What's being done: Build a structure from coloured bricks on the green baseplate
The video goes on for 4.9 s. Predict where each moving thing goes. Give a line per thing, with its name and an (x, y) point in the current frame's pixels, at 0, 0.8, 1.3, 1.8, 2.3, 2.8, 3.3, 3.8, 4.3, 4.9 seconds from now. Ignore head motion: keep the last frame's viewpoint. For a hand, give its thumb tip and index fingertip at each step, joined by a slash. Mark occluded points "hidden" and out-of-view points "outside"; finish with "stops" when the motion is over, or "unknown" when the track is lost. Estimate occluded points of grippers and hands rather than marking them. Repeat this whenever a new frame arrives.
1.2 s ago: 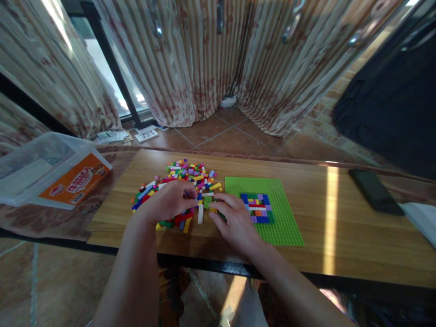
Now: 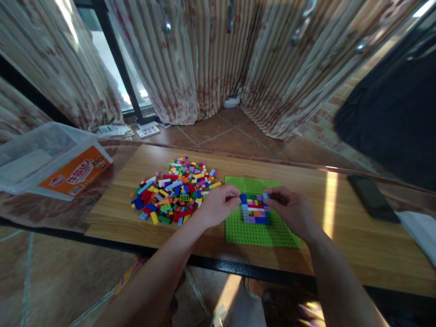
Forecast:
left hand: (242, 201)/(243, 200) (238, 202)/(242, 203) (238, 202)/(242, 204) (238, 203)/(243, 204) (238, 203)/(242, 204) (238, 203)/(243, 204) (240, 204)/(246, 206) (242, 204)/(246, 207) (245, 205)/(247, 206) (247, 207)/(247, 213)
right hand: (263, 200)/(262, 196) (261, 204)/(257, 201) (261, 204)/(257, 201) (262, 203)/(259, 199) (264, 203)/(263, 201) (262, 202)/(263, 203) (262, 200)/(262, 201) (264, 190)/(263, 193) (251, 197)/(246, 199) (267, 187)/(263, 189)

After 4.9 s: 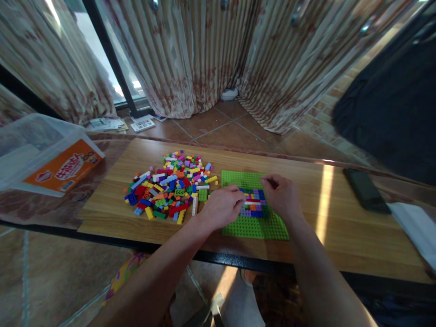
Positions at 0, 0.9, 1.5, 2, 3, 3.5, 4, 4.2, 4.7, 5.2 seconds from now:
left hand: (242, 201)/(243, 206) (248, 207)/(247, 213) (249, 206)/(247, 213) (236, 185)/(239, 191) (180, 154)/(184, 158) (168, 176)/(173, 175) (155, 183)/(163, 184) (156, 170)/(165, 170) (174, 169)/(178, 157) (180, 166)/(187, 160)
right hand: (263, 181)/(259, 183) (255, 206)/(256, 184) (255, 206)/(257, 184) (256, 192)/(258, 184) (216, 208)/(214, 206) (212, 215)/(208, 212) (211, 209)/(206, 208) (210, 208)/(205, 210) (210, 210)/(204, 213) (210, 209)/(205, 214)

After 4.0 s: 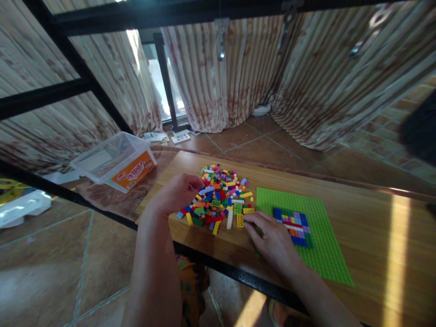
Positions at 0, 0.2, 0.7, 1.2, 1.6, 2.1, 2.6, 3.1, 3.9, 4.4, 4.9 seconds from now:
left hand: (199, 191)/(204, 192) (200, 180)/(206, 180) (213, 180)/(216, 169) (219, 177)/(224, 173) (237, 183)/(241, 183) (268, 201)/(268, 198) (269, 205)/(267, 202) (263, 199)/(263, 196) (237, 199)/(241, 198) (236, 203)/(241, 195) (234, 199)/(237, 191)
right hand: (247, 224)/(241, 222) (246, 223)/(240, 223) (245, 224)/(239, 227) (246, 224)/(240, 228) (253, 216)/(248, 213) (264, 207)/(264, 200) (265, 207)/(265, 202) (270, 206)/(266, 199) (255, 212)/(251, 205) (257, 211)/(251, 207) (258, 211)/(251, 210)

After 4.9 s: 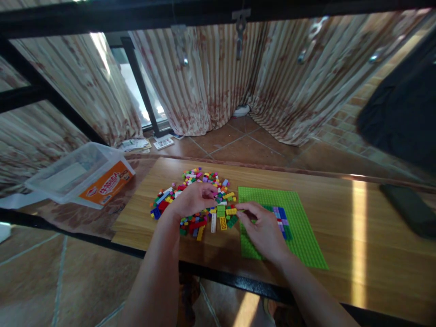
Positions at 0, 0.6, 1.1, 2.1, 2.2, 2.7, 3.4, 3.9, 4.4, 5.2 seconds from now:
small purple brick: hidden hidden hidden hidden hidden (239, 202) (244, 202) (239, 195) (234, 191) hidden
left hand: (216, 202)/(219, 194) (203, 178)/(205, 173) (215, 185)/(220, 181) (246, 205)/(247, 202) (247, 208)/(249, 203) (244, 208)/(247, 205) (247, 212)/(251, 202) (243, 202)/(244, 192) (238, 195)/(239, 186) (210, 193)/(223, 188)
right hand: (239, 212)/(233, 211) (237, 213)/(232, 213) (240, 210)/(234, 211) (252, 196)/(245, 204) (250, 197)/(245, 205) (248, 203)/(246, 203) (248, 201)/(247, 206) (251, 200)/(247, 198) (246, 182)/(227, 184) (243, 202)/(236, 197)

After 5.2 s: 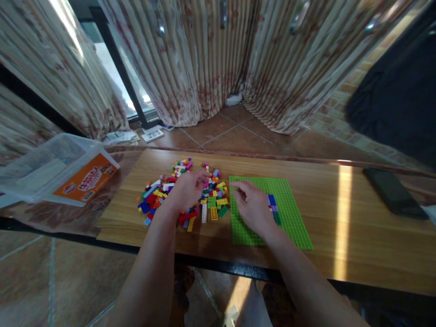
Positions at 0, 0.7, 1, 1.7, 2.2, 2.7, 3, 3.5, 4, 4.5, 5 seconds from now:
small lime green brick: hidden hidden hidden hidden hidden (221, 194) (221, 194) (237, 197) (257, 211) stops
left hand: (200, 185)/(213, 178) (209, 184)/(216, 183) (217, 187)/(223, 185) (227, 187)/(228, 190) (218, 177)/(219, 180) (225, 191)/(229, 189) (225, 194)/(229, 191) (229, 196)/(232, 191) (226, 191)/(228, 188) (223, 191)/(226, 189) (223, 191)/(226, 191)
right hand: (233, 191)/(226, 187) (228, 195)/(223, 194) (227, 194)/(224, 195) (228, 191)/(226, 191) (227, 193)/(224, 194) (222, 198)/(220, 193) (219, 199)/(218, 195) (239, 202)/(236, 199) (261, 212)/(252, 211) stops

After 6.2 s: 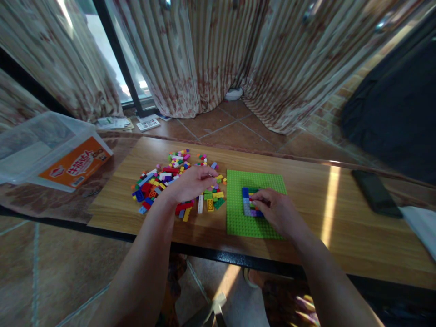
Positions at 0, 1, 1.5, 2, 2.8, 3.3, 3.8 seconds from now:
left hand: (218, 182)/(220, 182) (206, 182)/(212, 184) (212, 181)/(219, 181) (215, 183)/(218, 184) (214, 181)/(217, 185) stops
right hand: (253, 201)/(250, 203) (249, 190)/(244, 192) (240, 190)/(235, 193) (240, 190)/(235, 193) stops

